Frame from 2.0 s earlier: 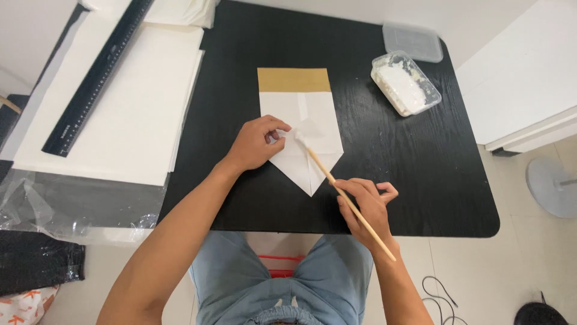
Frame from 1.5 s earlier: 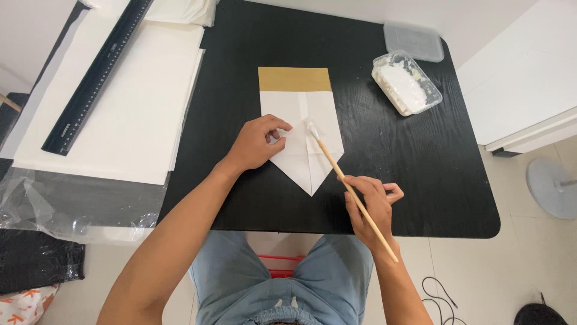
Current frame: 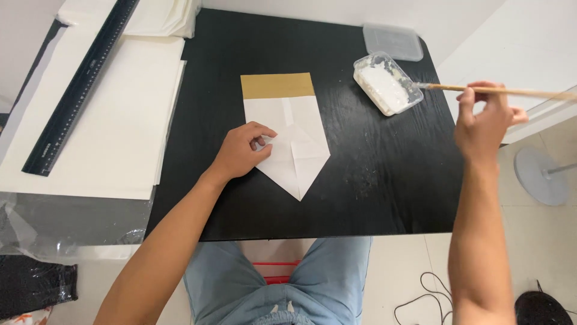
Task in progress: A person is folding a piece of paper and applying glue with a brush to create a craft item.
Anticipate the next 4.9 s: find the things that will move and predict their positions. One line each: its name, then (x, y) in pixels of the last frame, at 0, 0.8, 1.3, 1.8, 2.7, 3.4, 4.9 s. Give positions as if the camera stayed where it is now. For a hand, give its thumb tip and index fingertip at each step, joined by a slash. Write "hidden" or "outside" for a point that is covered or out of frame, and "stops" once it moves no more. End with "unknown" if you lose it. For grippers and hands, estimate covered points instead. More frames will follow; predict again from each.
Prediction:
wooden glue brush: (494, 90) (483, 71) (457, 89) (401, 105) (387, 107) stops
right hand: (470, 91)/(466, 92) (458, 76)/(455, 77) (448, 85)/(441, 88) (385, 105)/(382, 107) (368, 107)/(360, 110) (368, 110)/(366, 111) (365, 113)/(362, 114)

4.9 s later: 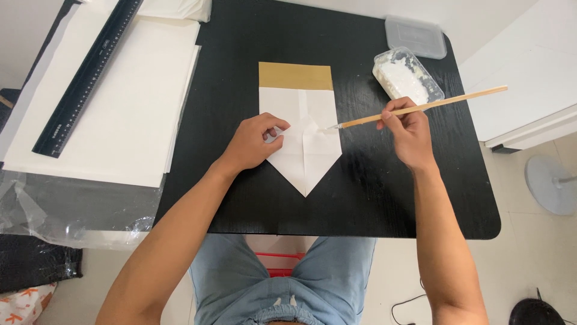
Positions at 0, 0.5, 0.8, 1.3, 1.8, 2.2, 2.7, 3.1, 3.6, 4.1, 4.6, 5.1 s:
wooden glue brush: (413, 109) (414, 107) (410, 106) (410, 108) (410, 109) (413, 109) (415, 109) (418, 110) (414, 111) (426, 121) (359, 189) (348, 197)
right hand: (385, 111)/(382, 112) (386, 111)/(383, 111) (379, 107)/(378, 107) (378, 110)/(377, 110) (376, 110)/(374, 109) (380, 111)/(377, 110) (379, 112)/(378, 112) (381, 113)/(380, 114) (378, 113)/(376, 113) (387, 120)/(385, 119) (343, 172)/(342, 165) (328, 182)/(331, 176)

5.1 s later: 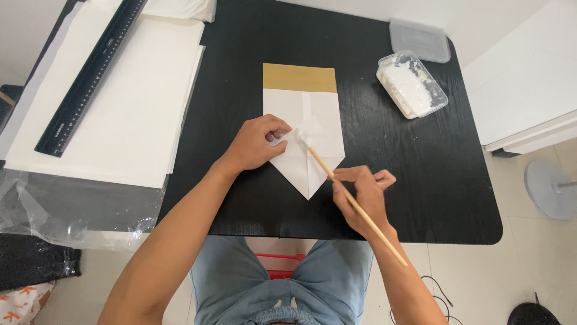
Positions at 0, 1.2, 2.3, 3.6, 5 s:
wooden glue brush: (352, 200) (461, 121) (433, 129) stops
left hand: (285, 143)/(289, 132) (286, 142)/(295, 130) (286, 142)/(294, 129) (290, 150)/(293, 151) (297, 157)/(295, 160)
right hand: (332, 184)/(335, 179) (450, 113)/(453, 111) (336, 152)/(334, 122) (329, 154)/(324, 147) (335, 159)/(324, 150)

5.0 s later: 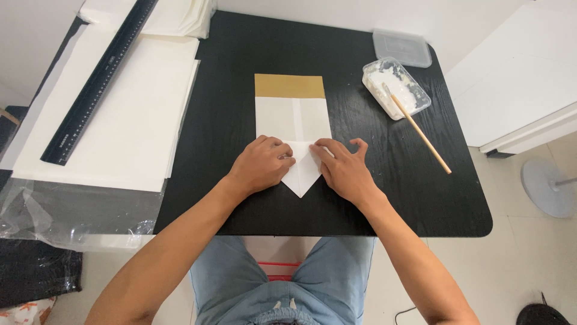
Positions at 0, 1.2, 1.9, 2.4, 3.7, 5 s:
wooden glue brush: (416, 126) (416, 126) (416, 126) (416, 126) (476, 60) (484, 87)
left hand: (289, 159)/(288, 163) (290, 159)/(291, 160) (280, 190)/(286, 191) (285, 199)/(288, 188) (290, 205)/(286, 181) (289, 204)/(288, 185)
right hand: (326, 160)/(315, 151) (333, 176)/(318, 165) (322, 199)/(306, 197) (480, 159)/(492, 138) (458, 71)/(458, 70) (461, 92)/(461, 90)

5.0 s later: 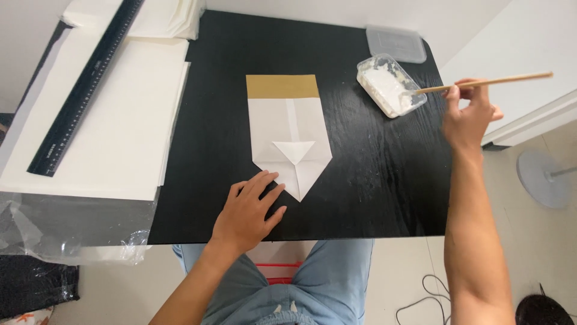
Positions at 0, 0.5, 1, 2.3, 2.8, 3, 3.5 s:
wooden glue brush: (478, 83) (418, 132) stops
folded white paper with tan band: (289, 132) (288, 133) (283, 163) (289, 180) (289, 180) (289, 181) (290, 155)
left hand: (284, 208)/(283, 188) (285, 208)/(284, 192) (278, 251)/(277, 220) (286, 247)/(292, 233) (289, 252)/(297, 236) (288, 250)/(297, 234) (293, 243)/(291, 201)
right hand: (455, 89)/(454, 87) (407, 134)/(418, 117) (465, 194)/(460, 193) (309, 245)/(307, 226) (310, 248)/(309, 229) (312, 246)/(310, 228) (311, 244)/(314, 195)

